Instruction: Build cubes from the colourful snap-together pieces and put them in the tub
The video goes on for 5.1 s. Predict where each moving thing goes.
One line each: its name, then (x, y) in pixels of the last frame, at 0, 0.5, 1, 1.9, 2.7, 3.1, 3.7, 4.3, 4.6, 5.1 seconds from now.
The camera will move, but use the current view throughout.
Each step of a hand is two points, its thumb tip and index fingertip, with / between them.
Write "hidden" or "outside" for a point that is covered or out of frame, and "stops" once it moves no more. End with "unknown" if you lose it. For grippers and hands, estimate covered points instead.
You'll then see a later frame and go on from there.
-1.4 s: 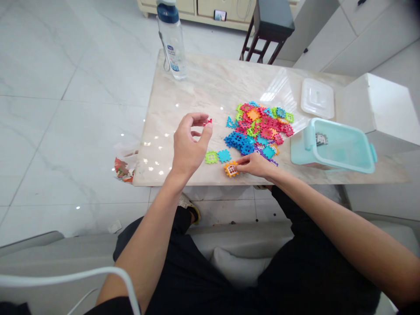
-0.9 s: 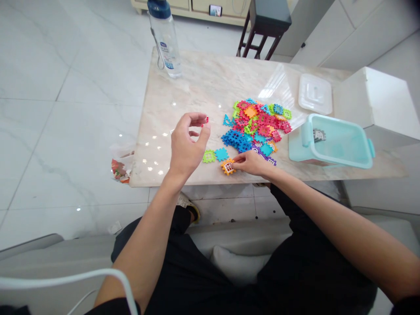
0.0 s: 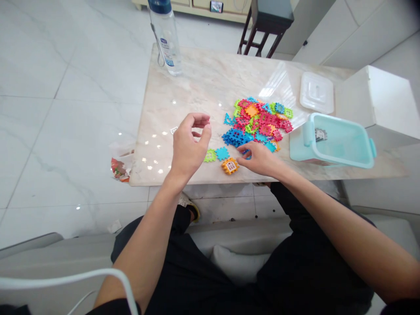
orange square snap piece: (271, 128) (271, 128) (262, 134) (242, 149) (234, 151) (238, 142) (238, 148) (229, 156) (226, 150) (244, 149)
left hand: (211, 128)/(210, 120) (218, 129)/(219, 123) (215, 137)/(218, 133) (250, 145)/(242, 154) (244, 154)/(235, 157) (243, 148)/(235, 140) (239, 154)/(233, 140) (231, 153)/(231, 144) (240, 151)/(230, 141) (229, 143)/(223, 136)
right hand: (238, 158)/(237, 151) (279, 134)/(272, 131) (266, 135)/(262, 125) (249, 155)/(239, 145) (242, 162)/(231, 144) (246, 144)/(241, 132) (238, 157)/(235, 142) (234, 157)/(233, 152) (234, 166)/(224, 150) (244, 158)/(233, 146)

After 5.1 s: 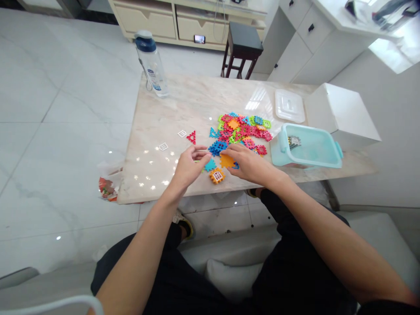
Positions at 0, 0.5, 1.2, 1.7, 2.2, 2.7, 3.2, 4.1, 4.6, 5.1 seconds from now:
orange square snap piece: (228, 160) (220, 173) (216, 175) (216, 175) (216, 175) (216, 175) (216, 175) (216, 175) hidden hidden
orange square snap piece: hidden hidden hidden hidden hidden (243, 127) (230, 155) (222, 171) (217, 176) (215, 177)
left hand: (213, 155)/(208, 149) (201, 148)/(200, 145) (198, 147)/(198, 144) (204, 145)/(203, 143) (201, 149)/(201, 146) (207, 153)/(206, 151) (225, 156)/(221, 165) (206, 149)/(208, 150) stops
right hand: (229, 168)/(218, 157) (226, 178)/(212, 169) (225, 179)/(215, 166) (254, 142)/(252, 138) (244, 140)/(248, 139) (247, 130)/(244, 128) (224, 165)/(217, 153) (228, 177)/(220, 168) (223, 179)/(216, 172) (223, 179)/(215, 173)

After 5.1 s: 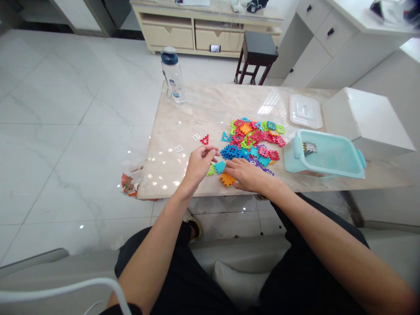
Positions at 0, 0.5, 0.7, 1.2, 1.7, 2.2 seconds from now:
stack of orange snap pieces with white window: (227, 181) (227, 181) (227, 181) (224, 182) (246, 167) (287, 161)
orange square snap piece: (228, 178) (228, 178) (228, 178) (226, 179) (254, 164) (310, 152)
left hand: (216, 151)/(218, 151) (215, 150)/(216, 150) (214, 150)/(215, 150) (216, 149)/(216, 150) (232, 147)/(226, 148) (266, 158)/(265, 161)
right hand: (233, 182)/(225, 176) (231, 186)/(221, 176) (227, 181)/(222, 177) (226, 178)/(223, 178) (239, 171)/(237, 165) (261, 171)/(256, 158)

